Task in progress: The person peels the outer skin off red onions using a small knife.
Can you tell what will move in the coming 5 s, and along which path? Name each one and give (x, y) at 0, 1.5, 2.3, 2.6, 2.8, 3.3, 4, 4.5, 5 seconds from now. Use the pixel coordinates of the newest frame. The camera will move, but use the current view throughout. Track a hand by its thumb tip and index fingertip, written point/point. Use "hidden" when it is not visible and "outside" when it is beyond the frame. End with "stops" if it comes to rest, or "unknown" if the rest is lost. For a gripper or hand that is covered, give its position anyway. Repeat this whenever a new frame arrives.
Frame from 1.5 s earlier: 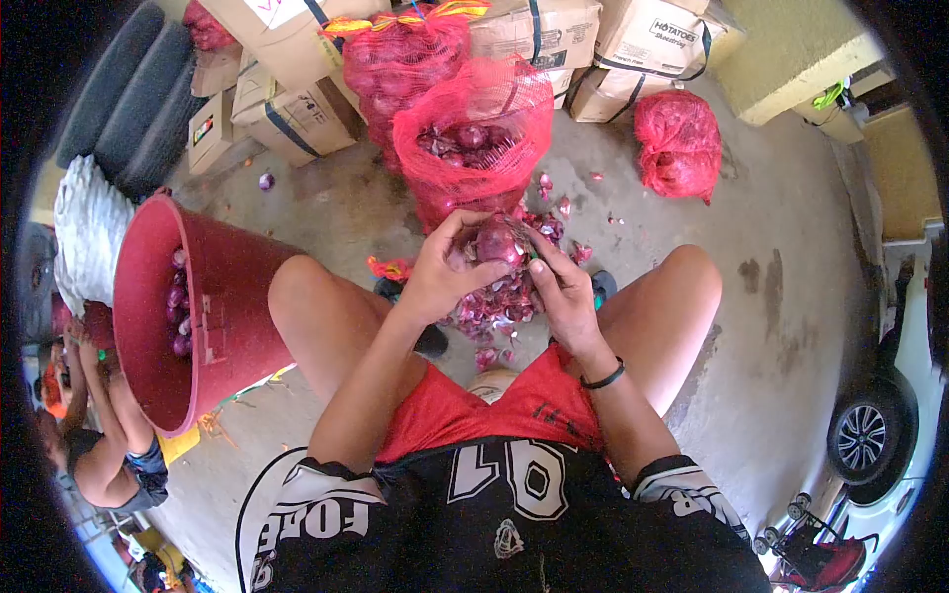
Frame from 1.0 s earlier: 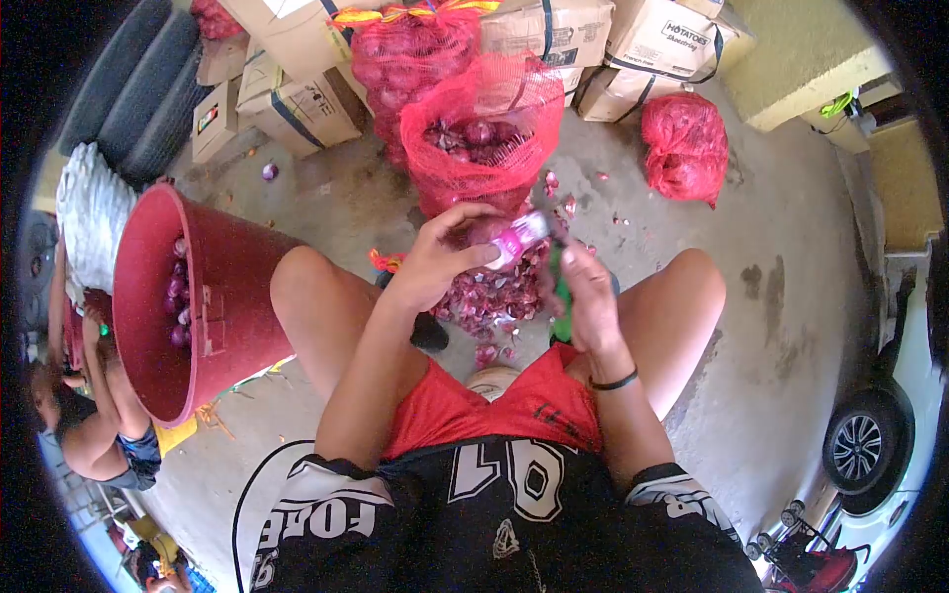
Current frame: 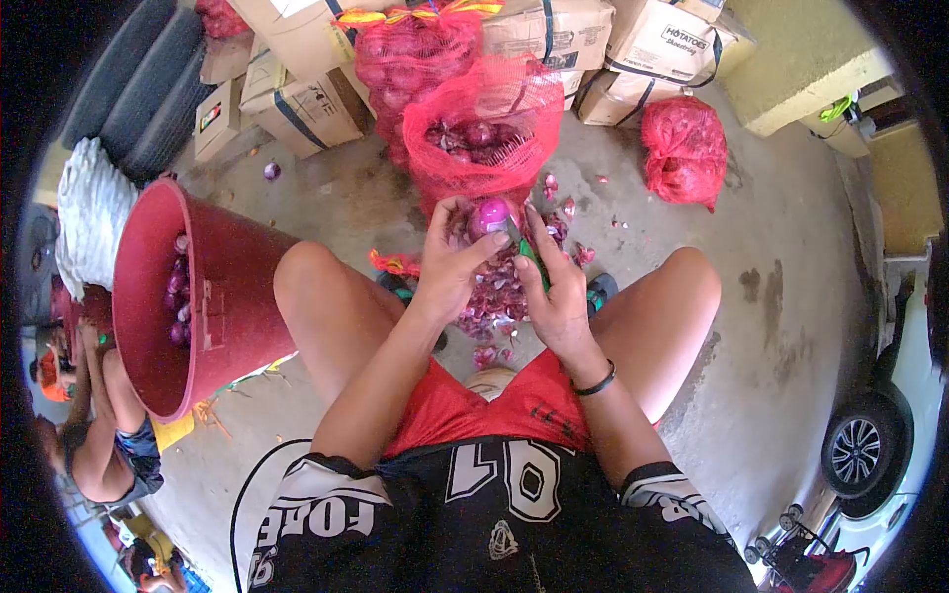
red onion: (491, 221) (491, 234) (490, 218) (493, 223) (494, 225) (493, 242) (501, 218) (502, 224) (501, 233)
green-handled knife: (526, 252) (598, 253) (517, 255) (521, 251) (526, 251) (567, 259) (527, 247) (550, 240) (570, 258)
left hand: (501, 236)/(474, 205) (463, 224)/(488, 198) (472, 212)/(485, 202) (478, 216)/(490, 207) (481, 217)/(493, 206) (465, 224)/(493, 202) (484, 222)/(488, 202) (476, 216)/(500, 197) (489, 233)/(488, 196)
right hand: (519, 262)/(535, 211) (611, 220)/(599, 198) (511, 266)/(534, 211) (517, 263)/(536, 208) (521, 262)/(529, 214) (574, 233)/(568, 205) (523, 258)/(546, 201) (544, 251)/(547, 214) (579, 242)/(568, 213)

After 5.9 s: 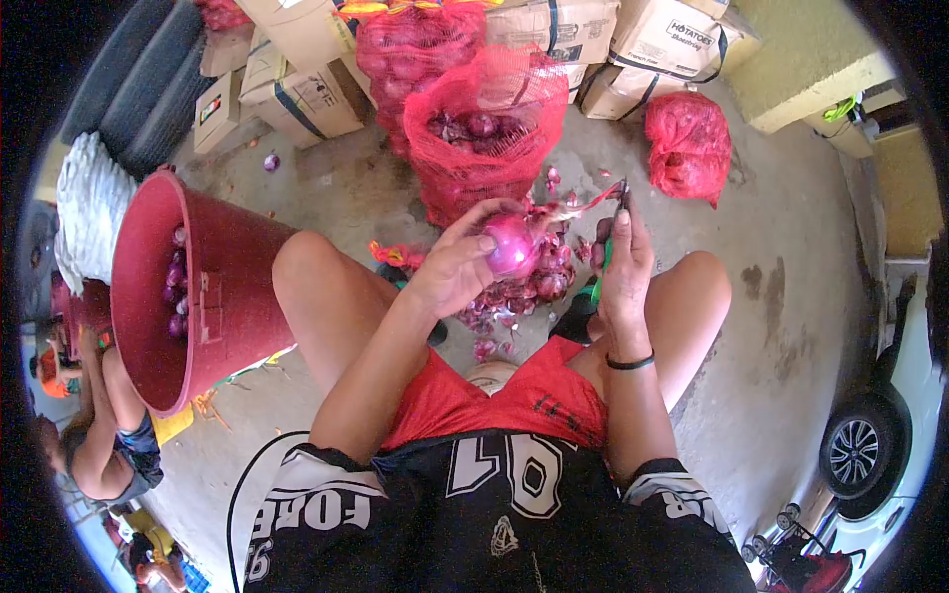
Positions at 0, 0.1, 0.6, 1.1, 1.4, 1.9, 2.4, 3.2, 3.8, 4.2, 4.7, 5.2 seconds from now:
red onion: (506, 243) (502, 228) (489, 215) (488, 209) (492, 208) (499, 216) (510, 224) (501, 226) (489, 211) (494, 219) stops
green-handled knife: (608, 248) (594, 244) (528, 238) (557, 247) (538, 241) (524, 244) (548, 238) (609, 245) (531, 242) (528, 240) (560, 241) (530, 247)
left hand: (491, 238)/(516, 204) (494, 234)/(500, 194) (510, 242)/(471, 200) (461, 198)/(480, 176) (465, 199)/(503, 189) (485, 209)/(504, 199) (487, 214)/(513, 197) (496, 241)/(498, 186) (466, 200)/(497, 190) (480, 208)/(499, 195) (489, 230)/(491, 182) (507, 248)/(494, 185)
right hand: (619, 212)/(620, 188) (597, 225)/(606, 193) (530, 253)/(535, 209) (566, 240)/(556, 207) (538, 248)/(548, 205) (521, 256)/(541, 201) (546, 248)/(548, 211) (625, 219)/(619, 189) (530, 257)/(548, 206) (529, 256)/(531, 212) (563, 250)/(569, 201) (528, 265)/(533, 214)

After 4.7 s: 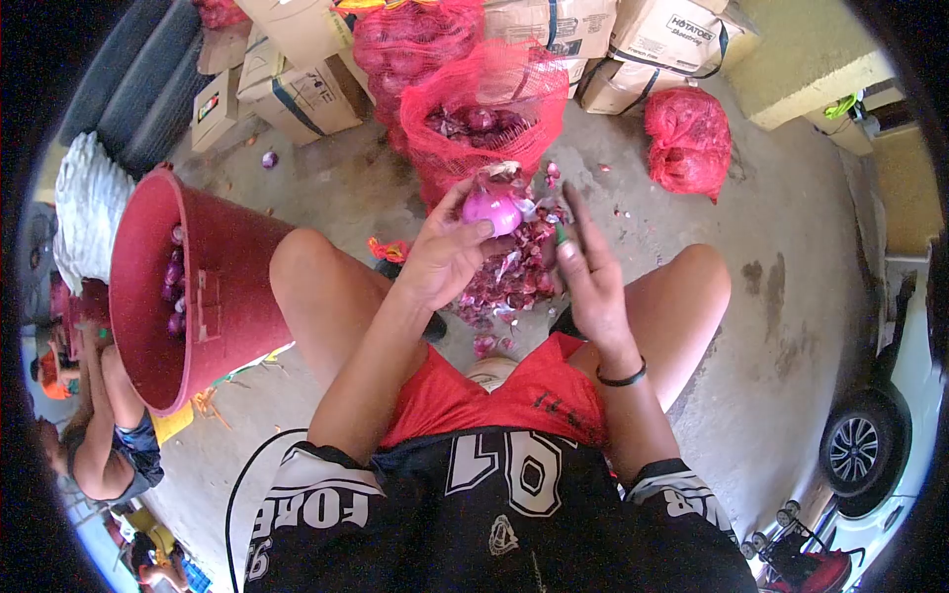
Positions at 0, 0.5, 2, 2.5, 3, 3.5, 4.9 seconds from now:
green-handled knife: (560, 234) (530, 241) (578, 229) (553, 230) (590, 238) (541, 242) (545, 260)
left hand: (488, 223)/(489, 175) (506, 242)/(493, 179) (480, 231)/(483, 177) (491, 232)/(478, 173) (495, 225)/(501, 183) (511, 238)/(489, 180) (495, 210)/(486, 181)
right hand: (563, 244)/(569, 195) (528, 259)/(532, 208) (572, 236)/(576, 195) (550, 242)/(549, 206) (595, 222)/(584, 188) (542, 257)/(553, 205) (546, 246)/(544, 209)

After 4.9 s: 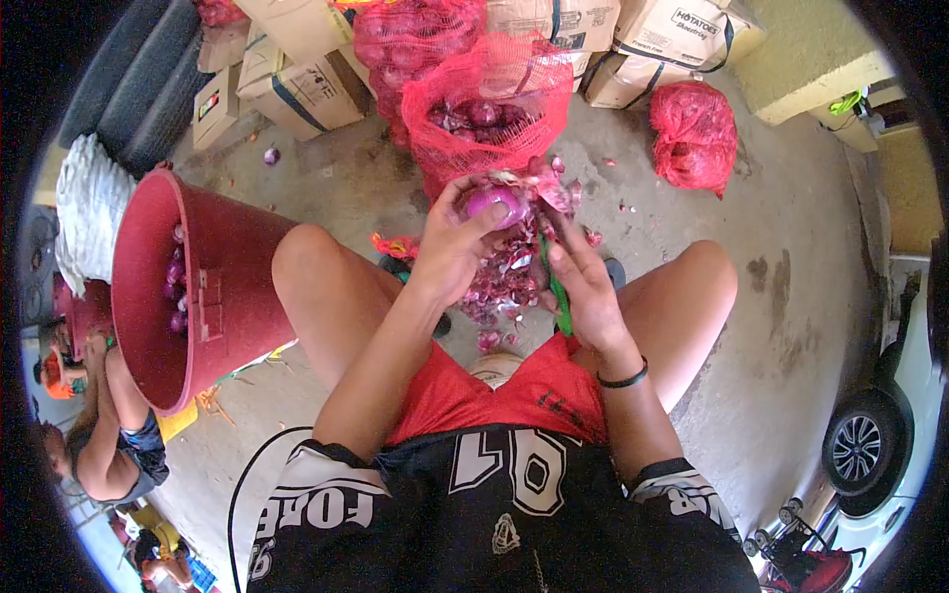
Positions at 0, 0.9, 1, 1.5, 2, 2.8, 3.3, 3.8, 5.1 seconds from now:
red onion: (494, 206) (490, 195) (479, 193) (501, 206) (491, 203) (498, 221) (493, 230) (162, 189) hidden
green-handled knife: (550, 258) (588, 244) (579, 233) (539, 228) (550, 240) (562, 231) (525, 253) (576, 260) (555, 246)
left hand: (498, 207)/(490, 177) (461, 185)/(488, 177) (454, 183)/(480, 174) (494, 209)/(491, 179) (497, 218)/(479, 173) (505, 251)/(484, 187) (510, 257)/(482, 198) (180, 220)/(212, 161) (487, 153)/(463, 153)
right hand: (551, 244)/(548, 206) (589, 215)/(584, 189) (580, 221)/(575, 192) (542, 242)/(543, 201) (552, 255)/(563, 206) (556, 240)/(571, 192) (532, 270)/(531, 220) (550, 265)/(554, 219) (541, 258)/(558, 246)

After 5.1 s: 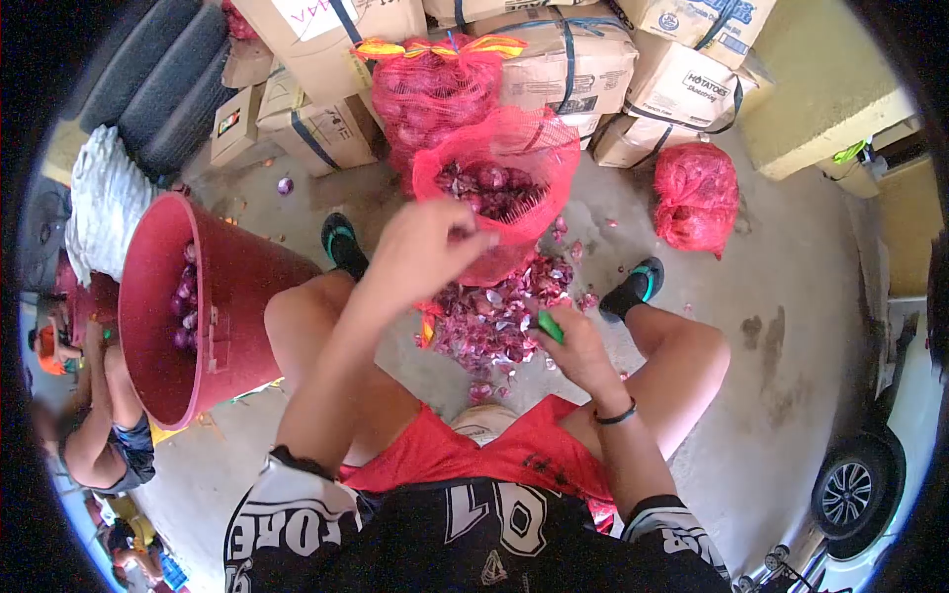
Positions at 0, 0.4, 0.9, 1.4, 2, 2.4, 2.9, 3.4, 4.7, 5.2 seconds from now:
green-handled knife: (547, 323) (528, 328) (542, 301) (531, 308) (523, 319) (524, 321) (532, 336) (536, 337) (536, 312) (561, 329)
red onion: hidden hidden (479, 177) (488, 288) (491, 298) (493, 308) (494, 297) (485, 299) (492, 296) (480, 301)
left hand: (489, 242)/(466, 238) (493, 179)/(498, 162) (472, 180)/(480, 147) (496, 313)/(487, 253) (502, 325)/(497, 265) (486, 308)/(496, 282) (483, 296)/(495, 271) (486, 328)/(494, 279) (488, 314)/(477, 263) (477, 315)/(483, 266)
right hand: (533, 334)/(550, 323) (520, 344)/(523, 313) (543, 313)/(544, 276) (523, 323)/(540, 276) (519, 333)/(534, 284) (517, 335)/(525, 296) (545, 326)/(524, 308) (546, 324)/(525, 301) (532, 322)/(534, 285) (567, 315)/(561, 280)

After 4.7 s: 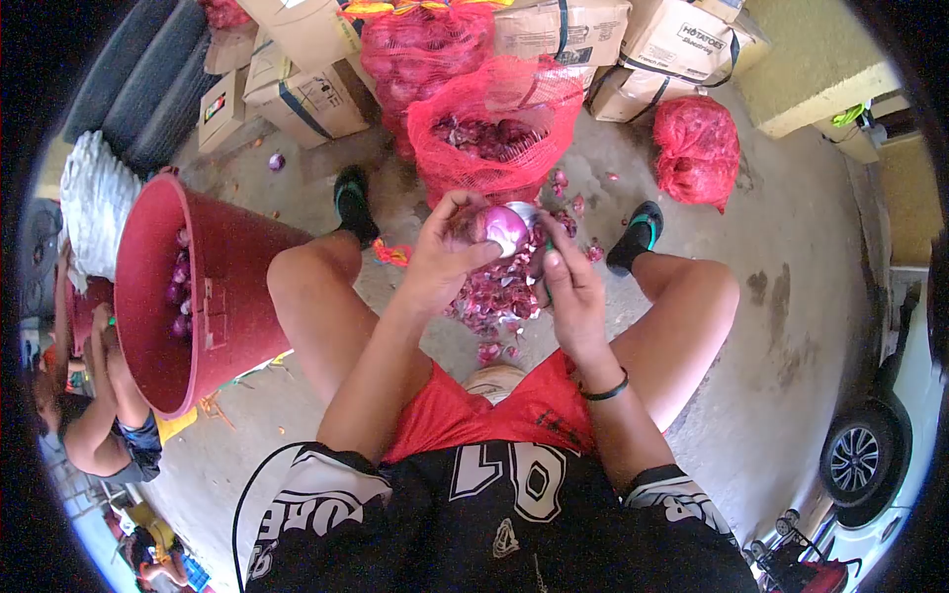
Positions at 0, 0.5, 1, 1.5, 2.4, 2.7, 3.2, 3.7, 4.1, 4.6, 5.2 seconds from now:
green-handled knife: (547, 248) (575, 264) (536, 259) (528, 271) (552, 261) (550, 263) (556, 280) (539, 259) (544, 253) (534, 270) (536, 269)
red onion: (500, 231) (488, 236) (491, 231) (484, 251) (497, 258) (496, 254) (497, 247) (505, 252) (505, 242) (490, 250) (494, 244)
left hand: (497, 250)/(482, 199) (486, 250)/(489, 201) (497, 252)/(489, 198) (483, 268)/(485, 229) (497, 280)/(493, 213) (503, 274)/(501, 215) (490, 257)/(485, 210) (508, 264)/(499, 218) (507, 265)/(502, 211) (509, 276)/(491, 210) (504, 277)/(497, 206)
right hand: (544, 258)/(543, 220) (581, 247)/(571, 213) (536, 272)/(549, 221) (523, 278)/(531, 223) (547, 276)/(545, 236) (550, 274)/(539, 235) (557, 277)/(562, 220) (535, 275)/(540, 231) (548, 263)/(555, 232) (535, 289)/(530, 239) (536, 282)/(532, 234)

